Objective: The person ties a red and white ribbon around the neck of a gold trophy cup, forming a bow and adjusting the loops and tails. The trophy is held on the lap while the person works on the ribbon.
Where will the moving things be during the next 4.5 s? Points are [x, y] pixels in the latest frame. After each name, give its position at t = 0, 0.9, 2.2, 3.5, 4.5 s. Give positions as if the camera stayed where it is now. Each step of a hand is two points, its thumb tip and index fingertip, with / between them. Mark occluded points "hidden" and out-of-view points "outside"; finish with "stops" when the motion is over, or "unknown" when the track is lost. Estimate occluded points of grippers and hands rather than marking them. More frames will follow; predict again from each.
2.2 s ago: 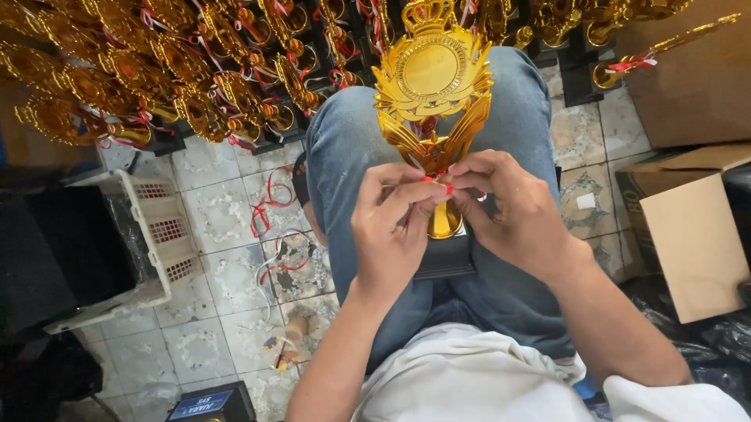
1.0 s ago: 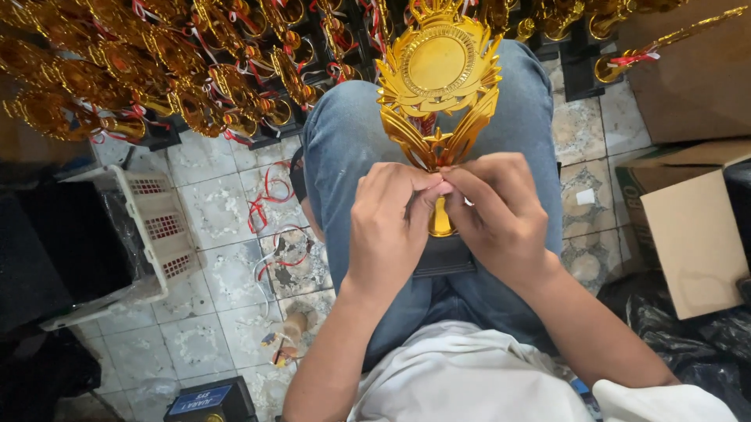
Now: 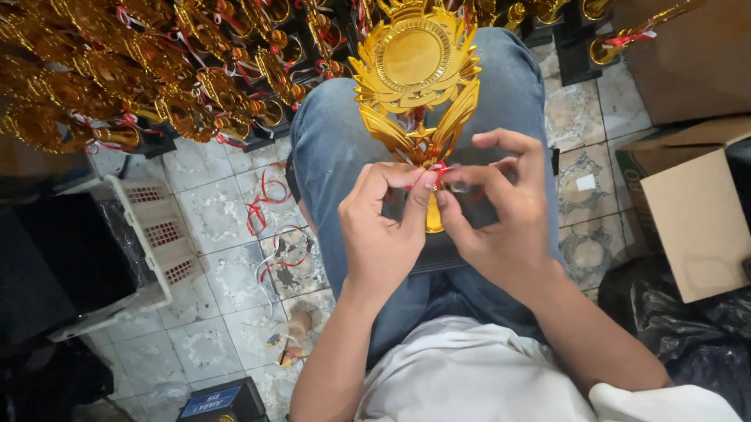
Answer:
left hand: [429, 179]/[422, 177] [394, 176]/[392, 189] [383, 205]/[373, 206] [394, 174]/[386, 170] [396, 175]/[397, 163]
right hand: [442, 187]/[447, 176] [481, 159]/[482, 164] [460, 187]/[453, 183] [455, 189]/[450, 188] [458, 195]/[437, 184]

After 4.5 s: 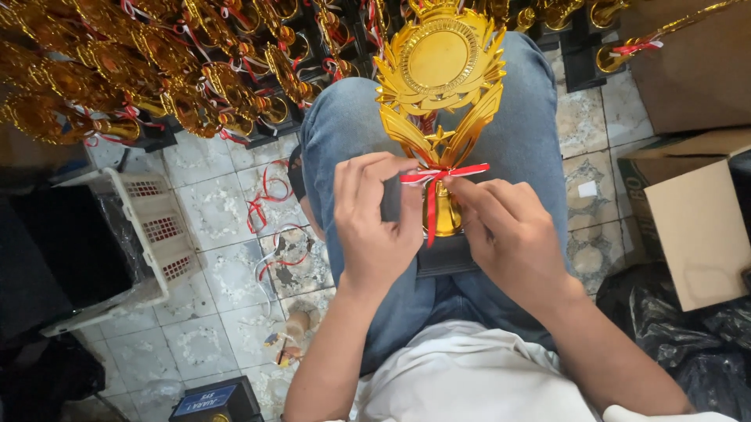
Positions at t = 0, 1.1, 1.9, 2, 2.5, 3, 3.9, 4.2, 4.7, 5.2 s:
left hand: [412, 178]/[412, 166] [396, 177]/[412, 165] [405, 167]/[413, 165] [405, 168]/[412, 164] [404, 168]/[410, 166] [413, 174]/[407, 165] [435, 204]/[400, 169] [436, 188]/[406, 160] [427, 194]/[410, 175] [430, 192]/[427, 151]
right hand: [469, 199]/[450, 187] [474, 183]/[450, 170] [472, 194]/[452, 170] [474, 195]/[451, 169] [478, 197]/[450, 168] [496, 206]/[489, 155] [480, 165]/[484, 164] [481, 165]/[486, 172] [479, 174]/[485, 175] [476, 172]/[478, 164]

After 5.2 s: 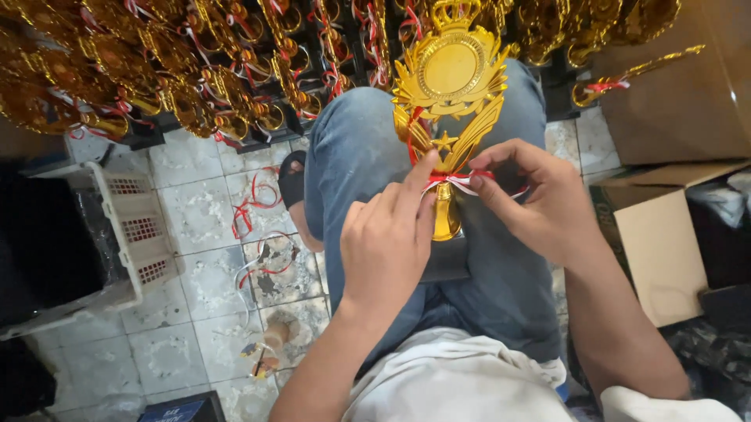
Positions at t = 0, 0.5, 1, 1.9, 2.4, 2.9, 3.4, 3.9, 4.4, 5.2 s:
left hand: [431, 194]/[431, 155] [420, 207]/[418, 200] [409, 199]/[411, 170] [425, 214]/[421, 206] [431, 218]/[446, 190] [426, 221]/[449, 184] [399, 220]/[444, 181] [393, 221]/[443, 180] [392, 215]/[443, 179] [372, 225]/[440, 181]
right hand: [473, 179]/[475, 171] [473, 181]/[473, 169] [478, 184]/[472, 168] [476, 173]/[473, 173] [465, 188]/[465, 194] [479, 162]/[478, 188] [482, 152]/[482, 182] [477, 157]/[485, 187] [470, 160]/[488, 190] [472, 168]/[494, 191]

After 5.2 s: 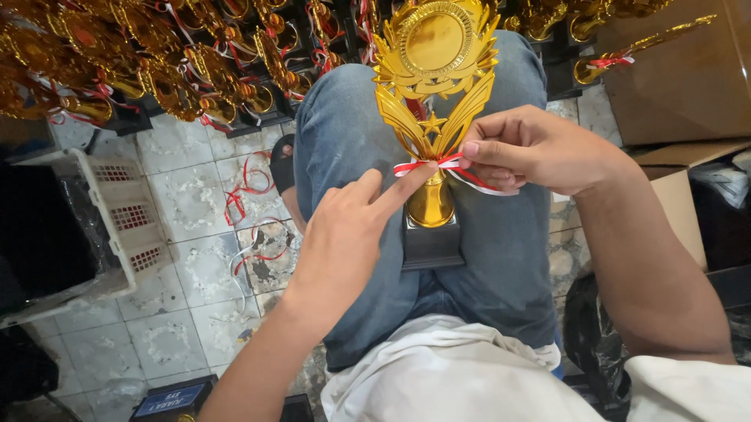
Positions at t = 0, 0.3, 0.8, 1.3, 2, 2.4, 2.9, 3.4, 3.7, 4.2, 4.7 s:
left hand: [359, 211]/[429, 164] [353, 213]/[429, 163] [352, 208]/[431, 161] [360, 210]/[432, 163] [346, 210]/[427, 159] [352, 212]/[423, 168] [354, 215]/[424, 167] [354, 210]/[419, 159] [376, 178]/[379, 149] [412, 173]/[404, 165] [433, 165]/[409, 175]
right hand: [462, 150]/[486, 174] [463, 147]/[490, 174] [463, 147]/[473, 177] [467, 150]/[478, 176] [462, 151]/[469, 179] [461, 150]/[470, 179] [460, 151]/[473, 178] [463, 148]/[479, 175] [468, 142]/[462, 173] [462, 160]/[464, 171] [459, 176]/[460, 157]

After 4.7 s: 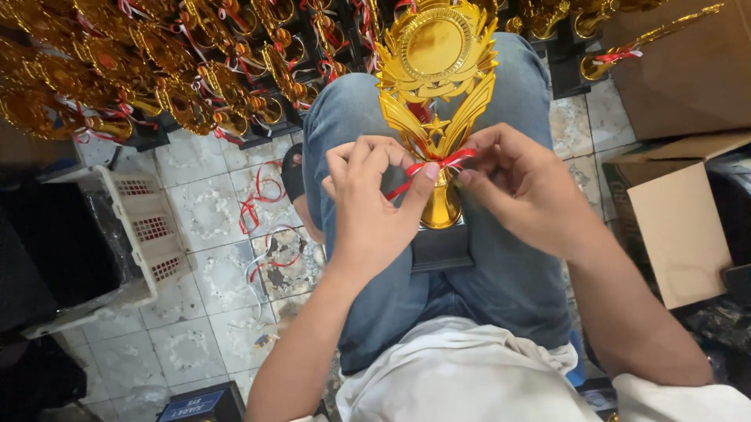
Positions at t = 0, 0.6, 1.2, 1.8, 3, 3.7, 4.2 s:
left hand: [436, 168]/[414, 179] [433, 171]/[412, 179] [445, 212]/[402, 184] [433, 231]/[440, 221] [435, 168]/[393, 136] [435, 167]/[392, 130] [437, 167]/[386, 128]
right hand: [462, 178]/[463, 159] [454, 192]/[483, 175] [457, 197]/[464, 194] [453, 225]/[448, 218] [454, 161]/[472, 124] [449, 159]/[472, 122] [447, 157]/[471, 123]

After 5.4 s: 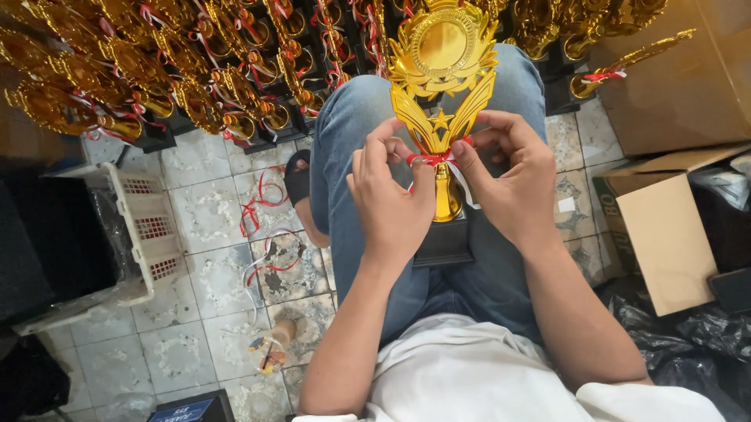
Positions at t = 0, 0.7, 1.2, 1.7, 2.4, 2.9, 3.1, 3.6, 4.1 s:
gold trophy with black base: [440, 122] [441, 122] [441, 121] [440, 121] [441, 120] [440, 130] [450, 141] [556, 98] [510, 110]
red and white ribbon: [439, 159] [438, 159] [444, 158] [443, 157] [441, 158] [440, 170] [442, 183] [516, 126] [454, 156]
left hand: [418, 162]/[400, 126] [419, 164]/[400, 121] [427, 151]/[407, 126] [427, 151]/[409, 130] [429, 163]/[402, 124] [370, 194]/[357, 157] [351, 208]/[340, 174] [260, 201]/[264, 188] [364, 257]/[325, 137]
right hand: [452, 147]/[474, 116] [457, 147]/[478, 124] [461, 150]/[472, 146] [465, 146]/[470, 143] [468, 146]/[478, 136] [464, 87]/[480, 24] [465, 98]/[461, 75] [622, 78]/[621, 89] [625, 39]/outside

